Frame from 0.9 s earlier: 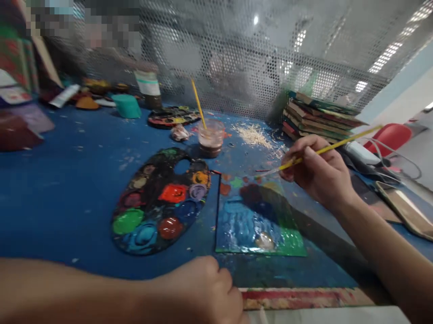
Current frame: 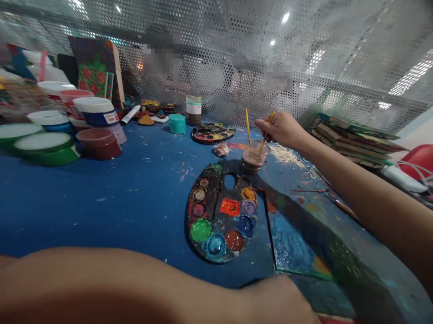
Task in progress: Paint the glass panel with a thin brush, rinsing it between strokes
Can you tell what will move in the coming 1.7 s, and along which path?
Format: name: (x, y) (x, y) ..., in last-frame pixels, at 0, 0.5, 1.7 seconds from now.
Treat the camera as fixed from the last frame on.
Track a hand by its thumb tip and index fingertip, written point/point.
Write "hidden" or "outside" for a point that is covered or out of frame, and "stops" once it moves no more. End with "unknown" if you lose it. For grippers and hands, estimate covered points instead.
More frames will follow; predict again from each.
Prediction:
thin yellow paintbrush: (267, 133) (273, 126) (279, 135)
right hand: (256, 123)/(265, 137) (258, 107)/(271, 128) (266, 125)/(285, 138)

